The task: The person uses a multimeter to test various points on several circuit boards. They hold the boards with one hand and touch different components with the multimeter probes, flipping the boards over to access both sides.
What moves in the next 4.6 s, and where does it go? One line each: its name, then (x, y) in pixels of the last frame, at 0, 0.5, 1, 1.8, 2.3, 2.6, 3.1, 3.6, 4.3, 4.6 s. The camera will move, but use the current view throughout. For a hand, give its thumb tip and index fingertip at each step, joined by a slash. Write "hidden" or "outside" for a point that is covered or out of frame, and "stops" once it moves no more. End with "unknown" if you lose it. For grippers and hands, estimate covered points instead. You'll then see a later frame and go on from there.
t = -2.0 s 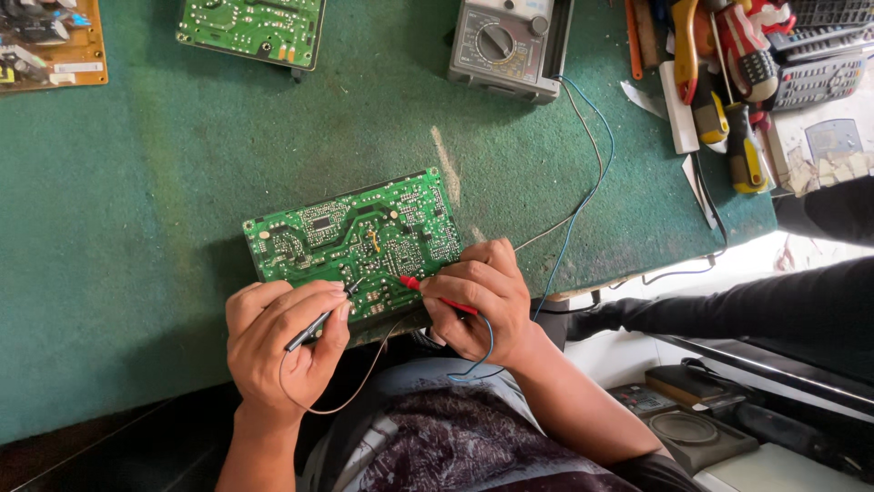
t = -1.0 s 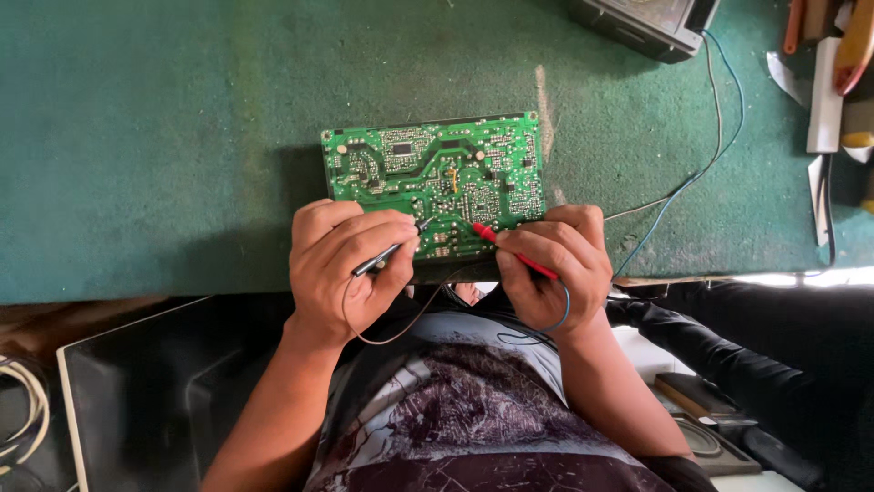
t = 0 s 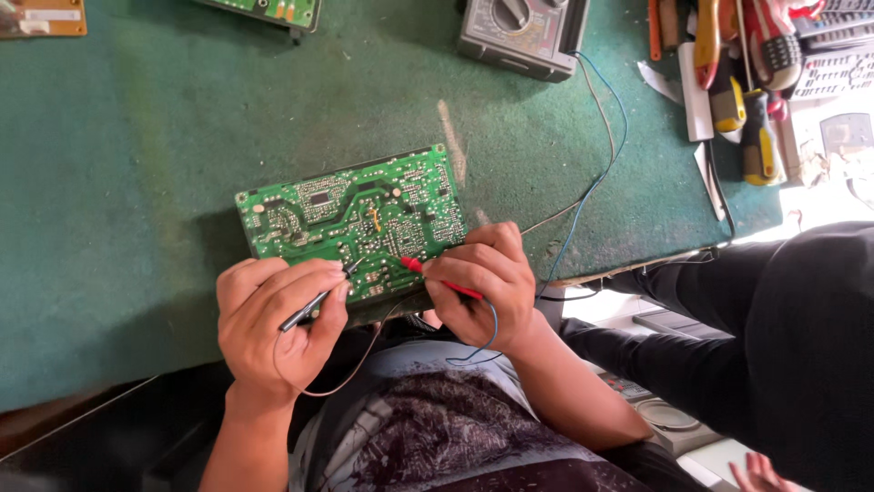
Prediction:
red multimeter probe: (441, 279) (443, 279) (442, 278) (429, 279) (401, 288) (408, 287) (409, 286) (410, 287) (417, 290) (419, 299)
black multimeter probe: (311, 305) (312, 304) (313, 304) (313, 303) (312, 306) (314, 305) (316, 305) (318, 304) (281, 324) (289, 309)
left hand: (343, 287)/(343, 279) (344, 286)/(342, 278) (341, 282)/(336, 278) (341, 287)/(339, 279) (344, 286)/(343, 280) (343, 282)/(340, 277) (343, 283)/(340, 276) (349, 285)/(347, 280) (317, 299)/(319, 289) (353, 295)/(321, 289)
right hand: (427, 279)/(424, 271) (429, 278)/(423, 270) (433, 277)/(429, 270) (427, 293)/(411, 268) (408, 307)/(391, 281) (417, 303)/(399, 281) (421, 302)/(400, 281) (414, 306)/(397, 282) (427, 333)/(410, 298) (458, 358)/(420, 305)

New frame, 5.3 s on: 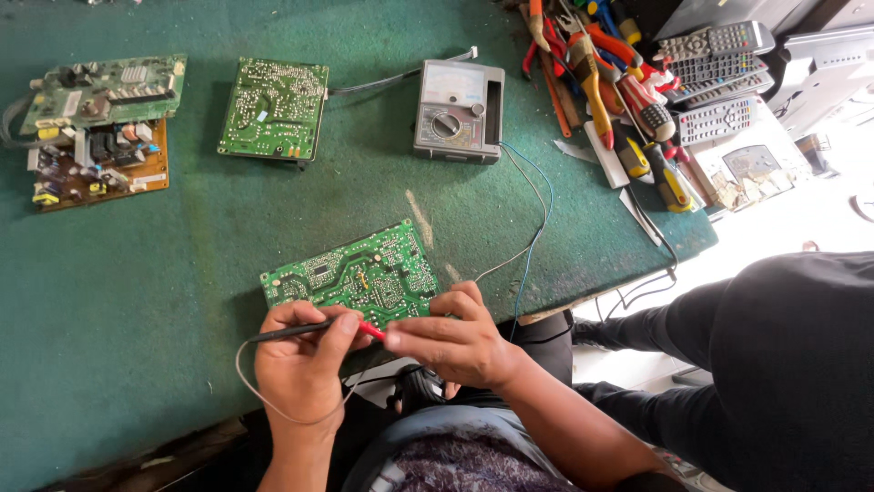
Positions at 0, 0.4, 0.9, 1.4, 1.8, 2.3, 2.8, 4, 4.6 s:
red multimeter probe: (388, 340) (347, 320) (334, 314) (344, 314) (342, 315) (342, 318) (343, 318) (449, 257) (452, 252)
black multimeter probe: (295, 331) (246, 319) (234, 312) (242, 307) (242, 309) (240, 312) (241, 312) (217, 341) (200, 351)
left hand: (350, 319)/(316, 317) (294, 302)/(268, 301) (282, 297)/(257, 294) (291, 293)/(266, 291) (291, 296)/(265, 295) (289, 298)/(264, 296) (290, 299)/(265, 297) (245, 309)/(242, 298) (258, 327)/(214, 307)
right hand: (407, 351)/(388, 338) (483, 129)/(489, 122) (477, 112)/(479, 103) (475, 112)/(484, 109) (477, 111)/(483, 109) (476, 111)/(484, 109) (476, 112)/(484, 109) (432, 279)/(438, 261) (434, 279)/(445, 246)

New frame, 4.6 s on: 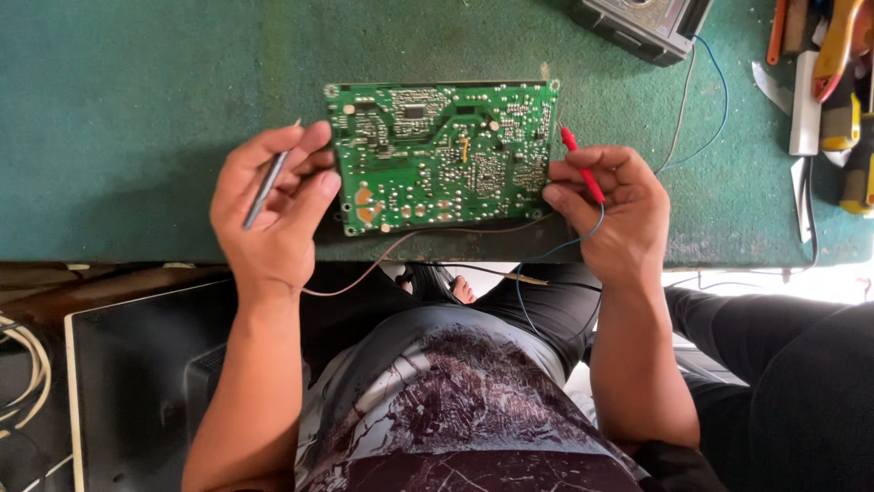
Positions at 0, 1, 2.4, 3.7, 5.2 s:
green and brown power supply circuit board: (442, 157) (447, 224) (422, 244) (471, 257) (417, 251)
red multimeter probe: (582, 165) (607, 216) (513, 143) (563, 256) (513, 305)
black multimeter probe: (268, 182) (293, 311) (328, 312) (420, 403) (324, 390)
left hand: (337, 176)/(293, 134) (344, 309)/(332, 299) (406, 365)/(331, 263) (467, 396)/(404, 388) (376, 392)/(322, 382)
right hand: (546, 190)/(576, 155) (562, 212)/(588, 223) (493, 181)/(502, 144) (566, 265)/(557, 245) (506, 312)/(496, 298)

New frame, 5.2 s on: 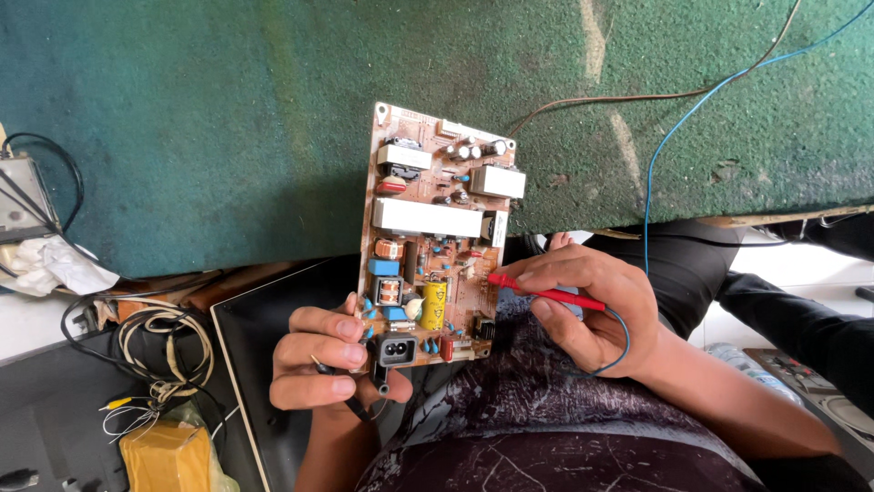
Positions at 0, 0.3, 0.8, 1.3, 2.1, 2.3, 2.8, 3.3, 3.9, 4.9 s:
green and brown power supply circuit board: (437, 239) (435, 239) (437, 239) (441, 243) (431, 235) (427, 231) (423, 223) (416, 218) (398, 192) (355, 171)
red multimeter probe: (546, 292) (549, 293) (548, 294) (554, 289) (561, 276) (561, 279) (564, 277) (563, 275) (583, 289) (540, 130)
black multimeter probe: (344, 394) (341, 390) (346, 396) (355, 401) (347, 390) (336, 382) (328, 380) (315, 370) (299, 343) (219, 294)
left hand: (399, 391)/(340, 386) (401, 392)/(336, 383) (405, 396)/(337, 390) (420, 399)/(358, 397) (403, 365)/(351, 379) (389, 359)/(337, 371) (378, 354)/(330, 367) (371, 347)/(330, 364) (337, 308)/(307, 335) (215, 242)/(194, 273)
right hand: (538, 302)/(525, 285) (539, 301)/(526, 284) (539, 303)/(532, 284) (547, 300)/(537, 278) (557, 281)/(549, 267) (555, 282)/(549, 267) (559, 282)/(553, 267) (554, 279)/(551, 266) (541, 289)/(563, 278) (494, 179)/(511, 112)

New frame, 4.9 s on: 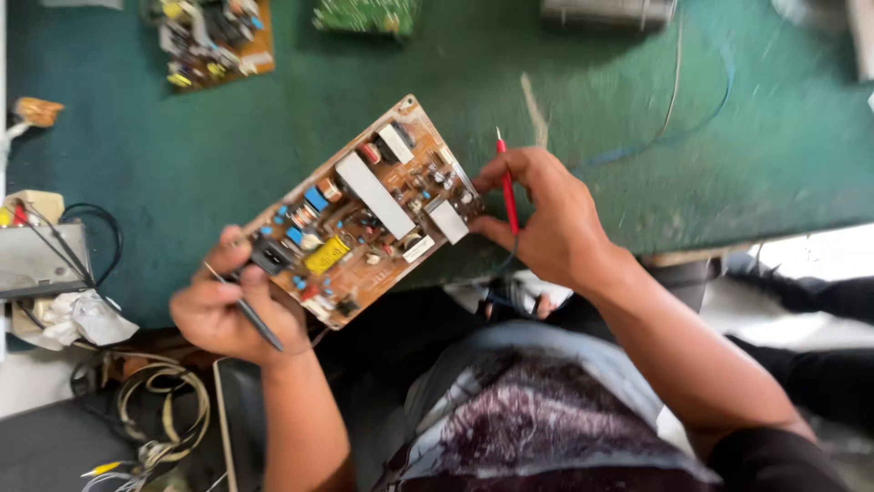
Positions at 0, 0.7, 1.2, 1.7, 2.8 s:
green and brown power supply circuit board: (366, 215) (320, 55) (303, 91) (302, 98) (314, 145)
red multimeter probe: (508, 186) (468, 79) (465, 112) (462, 108) (454, 136)
black multimeter probe: (249, 312) (147, 75) (104, 118) (121, 135) (162, 174)
left hand: (253, 266)/(230, 295) (162, 2)/(136, 27) (114, 64)/(85, 72) (126, 86)/(88, 93) (178, 114)/(135, 148)
right hand: (475, 225)/(485, 173) (444, 128)/(458, 40) (439, 158)/(442, 82) (445, 143)/(447, 86) (446, 159)/(436, 120)

